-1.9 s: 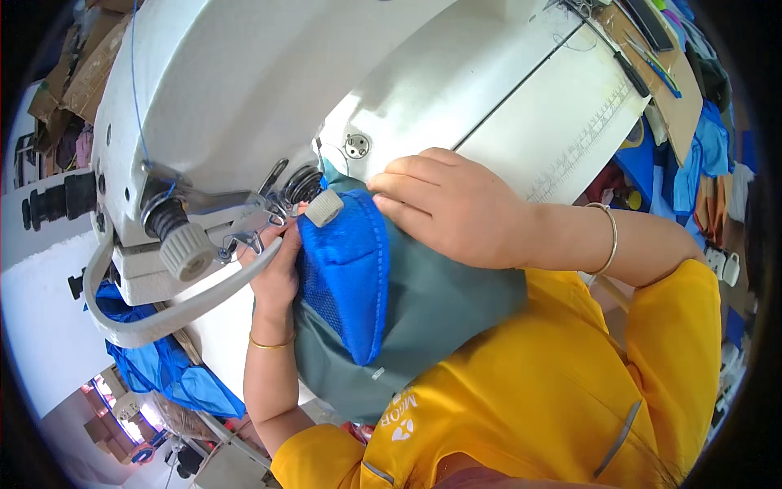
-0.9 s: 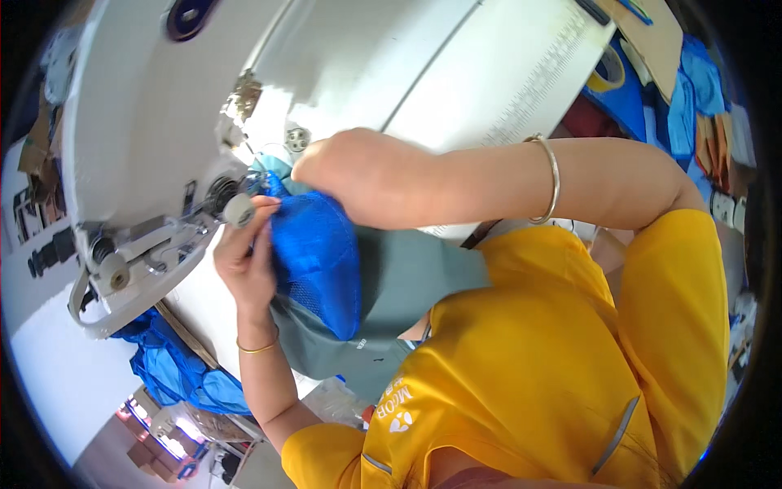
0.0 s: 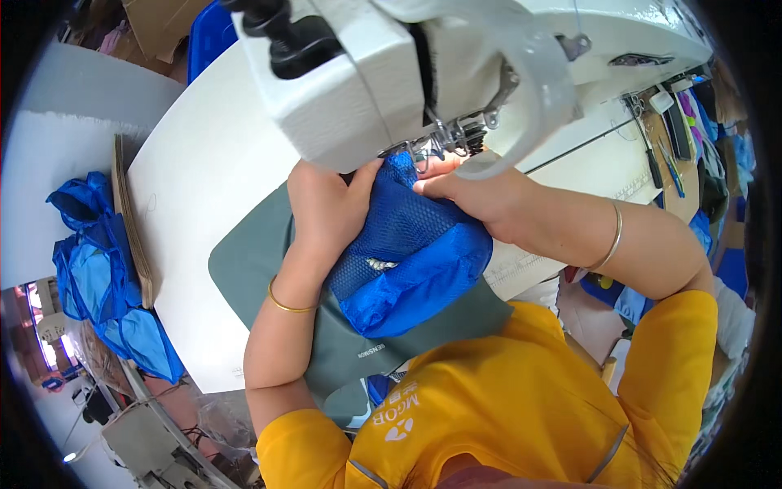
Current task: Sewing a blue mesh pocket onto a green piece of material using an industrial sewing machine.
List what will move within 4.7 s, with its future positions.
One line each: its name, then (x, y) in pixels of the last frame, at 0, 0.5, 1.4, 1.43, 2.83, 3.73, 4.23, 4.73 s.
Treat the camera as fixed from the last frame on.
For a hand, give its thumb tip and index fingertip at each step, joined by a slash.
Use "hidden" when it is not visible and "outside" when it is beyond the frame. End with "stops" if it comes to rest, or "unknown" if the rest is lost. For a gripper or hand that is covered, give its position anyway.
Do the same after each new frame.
blue mesh pocket: (401, 251) (406, 254) (408, 253) (416, 248) (406, 247) (400, 213) (405, 241) (401, 254)
green fabric panel: (330, 328) (329, 323) (282, 256) (281, 259) (284, 265) (309, 266) (298, 261) (292, 262)
left hand: (369, 165)/(366, 155) (390, 202)/(399, 178) (413, 222)/(412, 187) (413, 223)/(411, 187) (421, 226)/(416, 180) (422, 305)/(435, 280) (422, 255)/(405, 226) (426, 254)/(423, 205)
right hand: (409, 188)/(412, 181) (413, 197)/(431, 203) (420, 196)/(431, 211) (423, 198)/(431, 208) (413, 146)/(432, 126) (442, 226)/(452, 219) (421, 254)/(434, 268) (430, 252)/(443, 267)

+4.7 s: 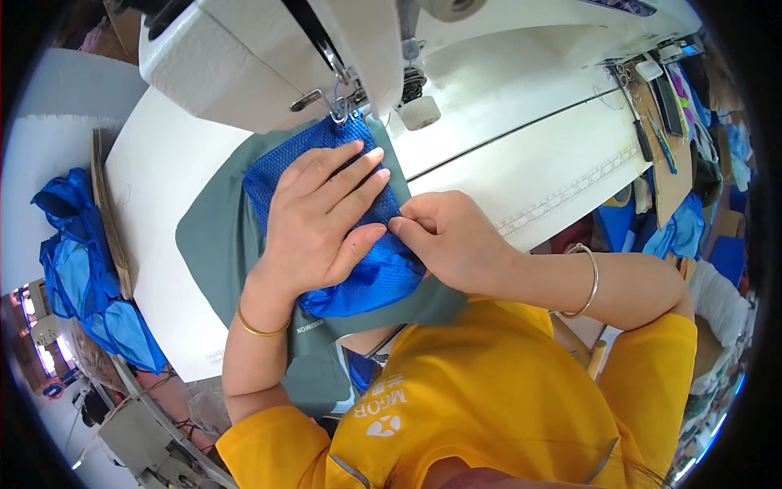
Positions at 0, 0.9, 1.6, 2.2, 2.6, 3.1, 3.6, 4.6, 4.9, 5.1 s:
blue mesh pocket: (360, 227) (362, 217) (358, 219) (354, 208) (326, 193) (322, 194) (318, 192) (315, 184) (323, 178) (318, 186)
green fabric panel: (247, 238) (248, 225) (243, 230) (238, 222) (253, 239) (257, 234) (254, 236) (249, 238) (254, 233) (250, 228)
left hand: (383, 225)/(382, 174) (385, 234)/(375, 178) (387, 239)/(380, 178) (381, 224)/(372, 163) (413, 281)/(425, 231) (383, 269)/(390, 253) (385, 265)/(386, 259) (407, 268)/(389, 211) stops
right hand: (394, 225)/(410, 242) (434, 295)/(424, 268) (431, 300)/(419, 273) (430, 288)/(419, 260) (437, 281)/(428, 251) (427, 277)/(430, 248) (382, 236)/(397, 255) (394, 222)/(414, 258) (405, 241)/(422, 264) (431, 272)/(431, 253)

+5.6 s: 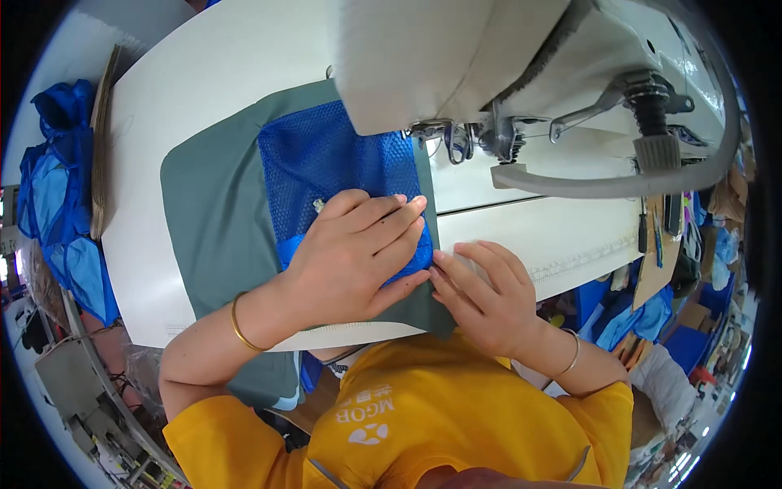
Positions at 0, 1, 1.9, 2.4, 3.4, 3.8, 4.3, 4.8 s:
blue mesh pocket: (336, 177) (331, 148) (383, 172) (394, 174) (283, 164) (293, 148) (290, 159) (306, 131)
green fabric panel: (254, 208) (256, 188) (260, 206) (261, 200) (258, 189) (246, 188) (245, 188) (250, 179)
left hand: (414, 275)/(419, 224) (395, 226)/(422, 195) (382, 215)/(388, 203) (381, 209)/(384, 200) (392, 212)/(404, 180) (398, 217)/(406, 182) (397, 222)/(408, 186) (399, 211)/(407, 178)
right hand: (444, 291)/(441, 270) (444, 249)/(436, 219) (435, 253)/(438, 223) (421, 226)/(436, 221) (410, 199)/(419, 236) (435, 249)/(426, 219) (435, 254)/(428, 217) (443, 248)/(431, 208)

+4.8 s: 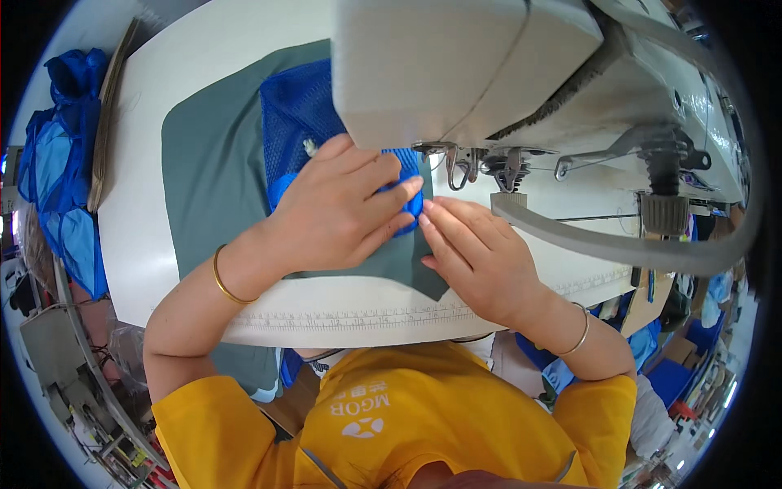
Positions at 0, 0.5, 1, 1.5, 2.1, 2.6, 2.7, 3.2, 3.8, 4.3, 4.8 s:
blue mesh pocket: (312, 128) (298, 113) (307, 102) (299, 101) (324, 134) (293, 142) (380, 141) (397, 186) (392, 162) (285, 135) (297, 104)
green fabric panel: (250, 171) (249, 155) (245, 157) (239, 157) (255, 158) (244, 170) (247, 171) (256, 156) (256, 200) (239, 163) (239, 152)
left hand: (396, 220)/(408, 187) (393, 199)/(400, 168) (396, 193)/(402, 164) (359, 189)/(384, 149) (252, 208)/(261, 166) (357, 203)/(383, 177) (362, 193)/(385, 178) (361, 188)/(380, 182) (375, 189)/(382, 184) (371, 183)/(370, 182) (374, 196)/(389, 183)
right hand: (436, 261)/(429, 220) (426, 227)/(424, 185) (429, 219)/(425, 175) (429, 211)/(431, 184) (430, 209)/(421, 172) (420, 211)/(418, 178) (422, 211)/(418, 176) (435, 225)/(437, 210) (437, 220)/(453, 231) (445, 231)/(460, 238) (433, 210)/(435, 221)

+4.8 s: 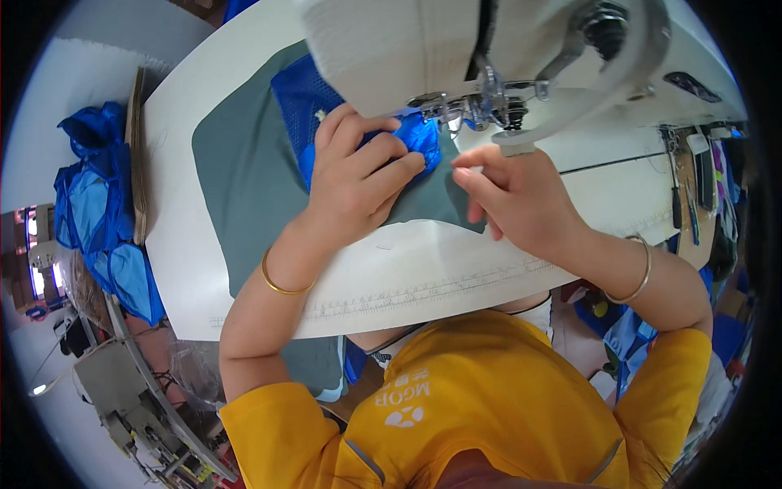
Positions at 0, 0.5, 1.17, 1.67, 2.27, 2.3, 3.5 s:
blue mesh pocket: (315, 108) (306, 121) (307, 151) (309, 150) (411, 141) (411, 139) (413, 133)
green fabric panel: (271, 159) (277, 163) (279, 171) (283, 177) (449, 213) (448, 213) (432, 213)
right hand: (461, 179)/(467, 190) (433, 148)/(429, 169) (428, 181)/(451, 192) (470, 196)/(458, 172) (464, 191)/(455, 164) (461, 185)/(451, 164) (438, 166)/(444, 191)

